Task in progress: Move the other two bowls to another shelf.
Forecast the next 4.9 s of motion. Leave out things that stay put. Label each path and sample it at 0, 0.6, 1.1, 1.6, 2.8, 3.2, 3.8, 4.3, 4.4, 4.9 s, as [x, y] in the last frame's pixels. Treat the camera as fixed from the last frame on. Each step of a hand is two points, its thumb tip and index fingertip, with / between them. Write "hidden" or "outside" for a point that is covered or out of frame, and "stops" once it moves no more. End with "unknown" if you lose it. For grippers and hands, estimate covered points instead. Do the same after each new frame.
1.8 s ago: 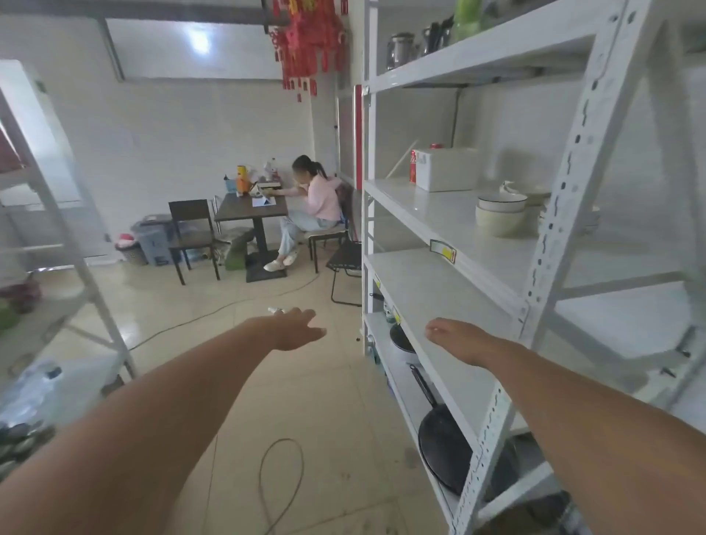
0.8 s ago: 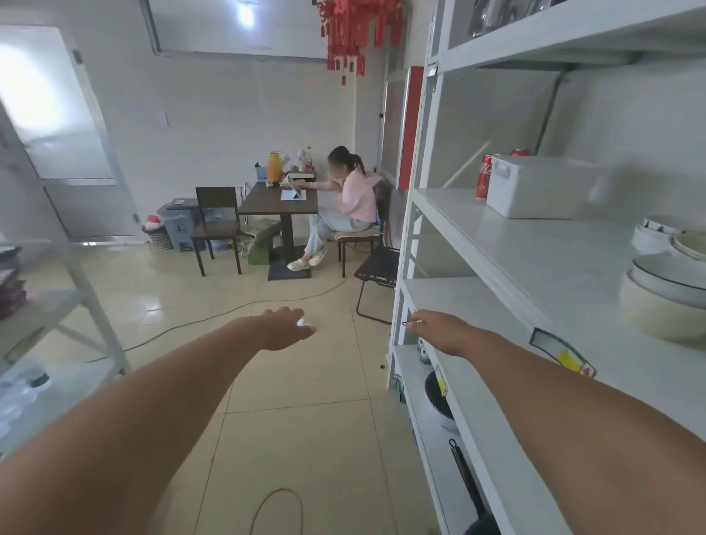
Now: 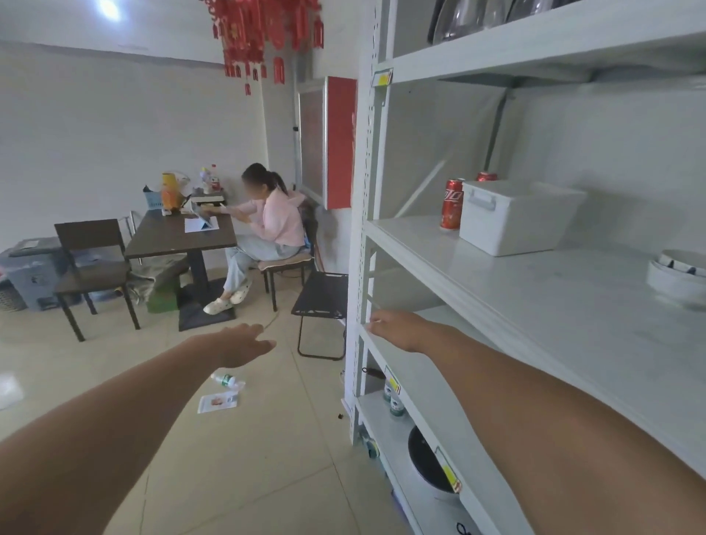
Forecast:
bowl stack with cream top and SUNNY lettering: outside outside outside outside outside outside [700, 316] [700, 321] [700, 321] outside
left hand: [275, 340]/[260, 327] [338, 255]/[325, 256] [502, 246]/[501, 239] [643, 302]/[645, 275] outside outside [677, 339]/outside [676, 341]/outside [677, 340]/outside [698, 328]/outside
right hand: [368, 323]/[370, 323] [395, 233]/[395, 239] [604, 229]/[612, 240] outside outside outside outside outside outside outside

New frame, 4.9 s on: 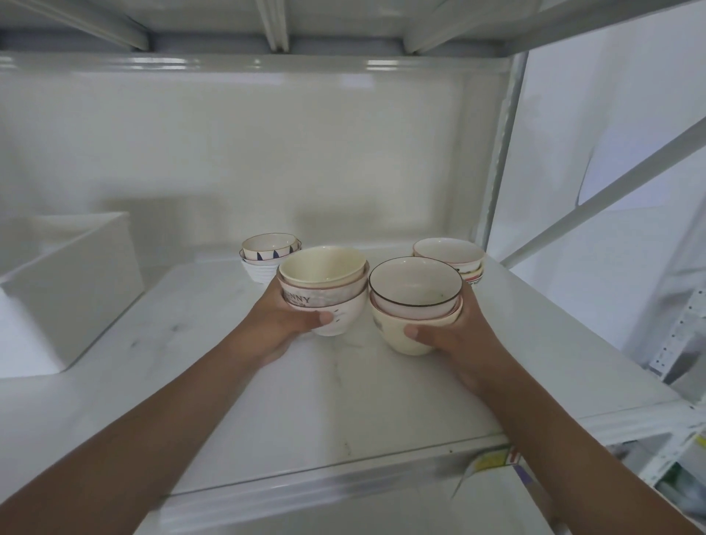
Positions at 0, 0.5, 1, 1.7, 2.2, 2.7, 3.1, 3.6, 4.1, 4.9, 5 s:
bowl stack with cream top and SUNNY lettering: [323, 289] [310, 274] [348, 313] outside outside outside outside outside outside outside outside
cream bowl stack with black-rimmed top: [415, 303] [438, 288] [543, 338] outside hidden hidden hidden hidden hidden outside outside
left hand: [334, 321]/[333, 272] [343, 304]/[344, 254] [390, 343]/[408, 268] outside outside outside outside outside outside outside outside
right hand: [403, 334]/[422, 273] [420, 319]/[438, 265] [502, 375]/[559, 304] outside unknown

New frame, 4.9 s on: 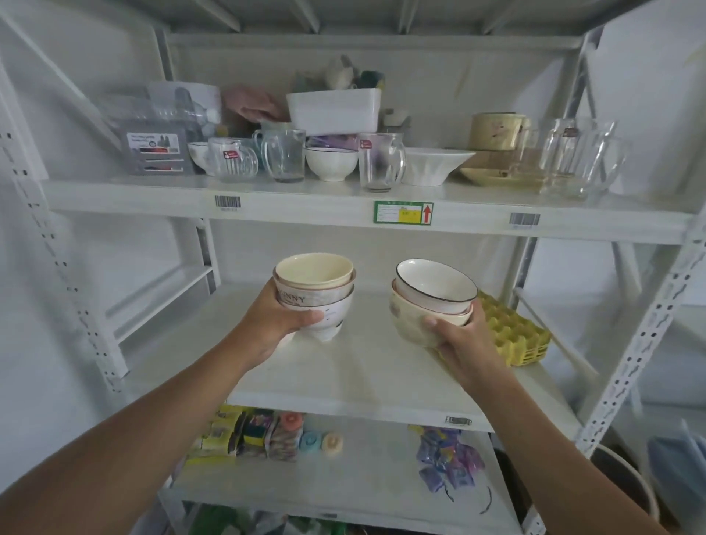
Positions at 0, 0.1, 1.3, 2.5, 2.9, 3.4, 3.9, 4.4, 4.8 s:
bowl stack with cream top and SUNNY lettering: [314, 291] [318, 289] [356, 334] [354, 333] [354, 333] hidden hidden hidden hidden
cream bowl stack with black-rimmed top: [432, 302] [425, 301] [397, 330] [395, 325] hidden hidden hidden hidden hidden
left hand: [326, 324]/[321, 279] [325, 318]/[324, 279] [365, 356]/[350, 329] [302, 320]/[297, 310] [224, 324]/[204, 314] [29, 415]/outside unknown
right hand: [419, 324]/[432, 290] [412, 318]/[431, 292] [388, 346]/[407, 320] [374, 296]/[389, 298] [313, 292]/[317, 285] [149, 323]/[151, 324] outside unknown

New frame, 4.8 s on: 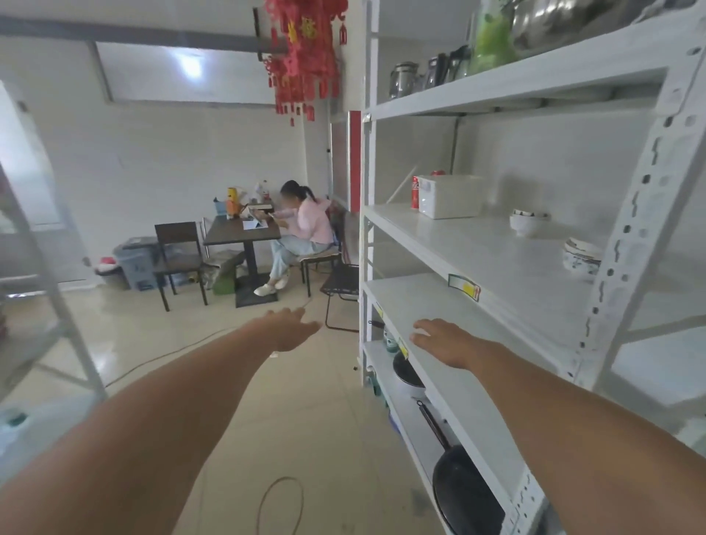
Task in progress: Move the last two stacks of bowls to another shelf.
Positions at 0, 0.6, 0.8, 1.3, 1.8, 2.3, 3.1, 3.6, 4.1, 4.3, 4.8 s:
bowl stack with green leaf pattern: [581, 259] [581, 259] [581, 259] [581, 259] [581, 259] [581, 259] [581, 259] [594, 253] [594, 249] [591, 247] [584, 246]
left hand: [321, 322]/[300, 313] [312, 286]/[298, 284] [313, 273]/[300, 270] [310, 251]/[301, 250] [343, 224]/[340, 220] [444, 213]/[442, 208] [508, 223]/[508, 207] [527, 224]/[527, 206] [521, 222]/[528, 214] [518, 225]/[530, 213] [529, 233]/[531, 211]
right hand: [411, 333]/[415, 322] [369, 288]/[372, 282] [365, 270]/[367, 267] [349, 251]/[351, 250] [367, 219]/[369, 218] [479, 201]/[490, 201] [570, 248]/[647, 247] [566, 265]/[610, 248] [573, 263]/[603, 243] [567, 258]/[601, 243] [560, 258]/[599, 240]

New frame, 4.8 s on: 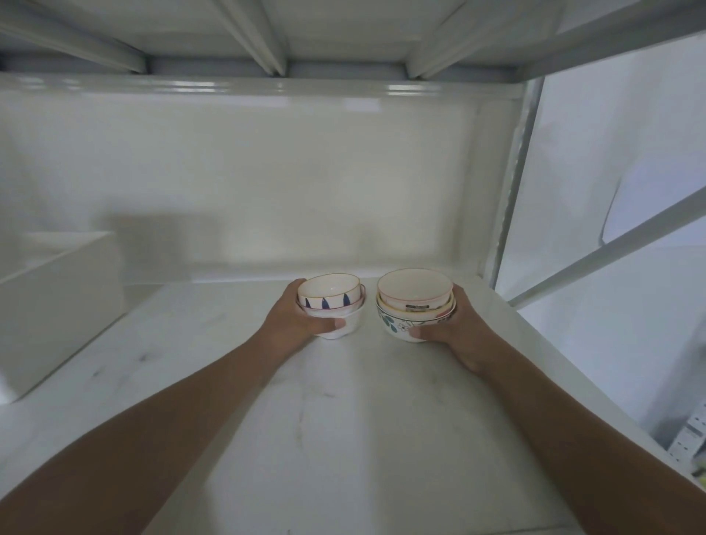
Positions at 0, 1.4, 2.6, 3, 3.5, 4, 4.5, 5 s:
white bowl stack with blue triangle pattern: [331, 304] [332, 302] [371, 280] [418, 305] [694, 411] outside hidden hidden
bowl stack with green leaf pattern: [416, 304] [408, 311] [471, 290] [563, 333] outside hidden hidden hidden
left hand: [345, 324]/[346, 292] [345, 320]/[351, 291] [380, 301]/[375, 263] [425, 337]/[431, 280] outside unknown
right hand: [408, 336]/[413, 286] [399, 333]/[409, 293] [448, 320]/[465, 276] [521, 374]/[570, 313] outside unknown

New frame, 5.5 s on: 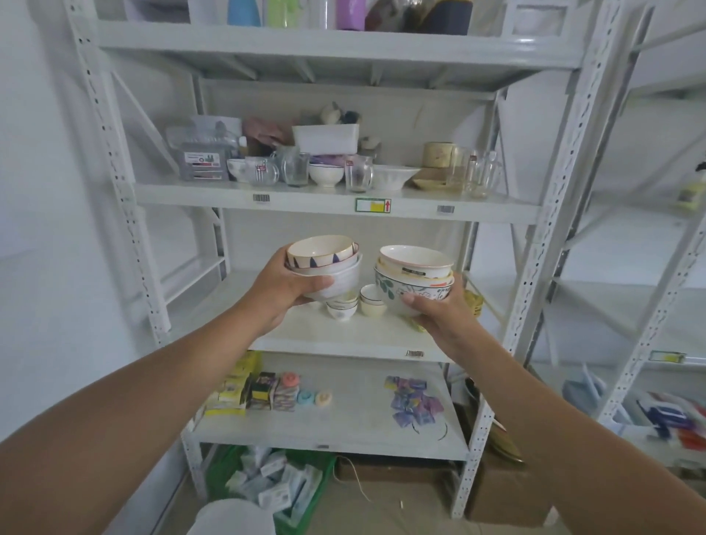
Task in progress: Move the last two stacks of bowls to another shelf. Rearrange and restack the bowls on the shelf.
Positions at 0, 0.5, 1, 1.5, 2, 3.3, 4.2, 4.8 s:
white bowl stack with blue triangle pattern: [323, 266] [324, 248] [308, 239] [313, 244] [312, 289] [314, 301] stops
bowl stack with green leaf pattern: [415, 279] [399, 257] [375, 248] [375, 260] [374, 305] [369, 314] stops
left hand: [335, 282]/[327, 250] [334, 258]/[324, 238] [317, 246]/[308, 231] [319, 254]/[312, 237] [318, 300]/[309, 283] [321, 315]/[310, 297] [347, 300]/[345, 305] [358, 315]/[358, 319]
right hand: [398, 305]/[417, 270] [386, 277]/[402, 251] [361, 267]/[379, 246] [366, 278]/[381, 255] [367, 321]/[380, 302] [364, 330]/[378, 309] [380, 318]/[379, 320] [377, 315]/[378, 322]

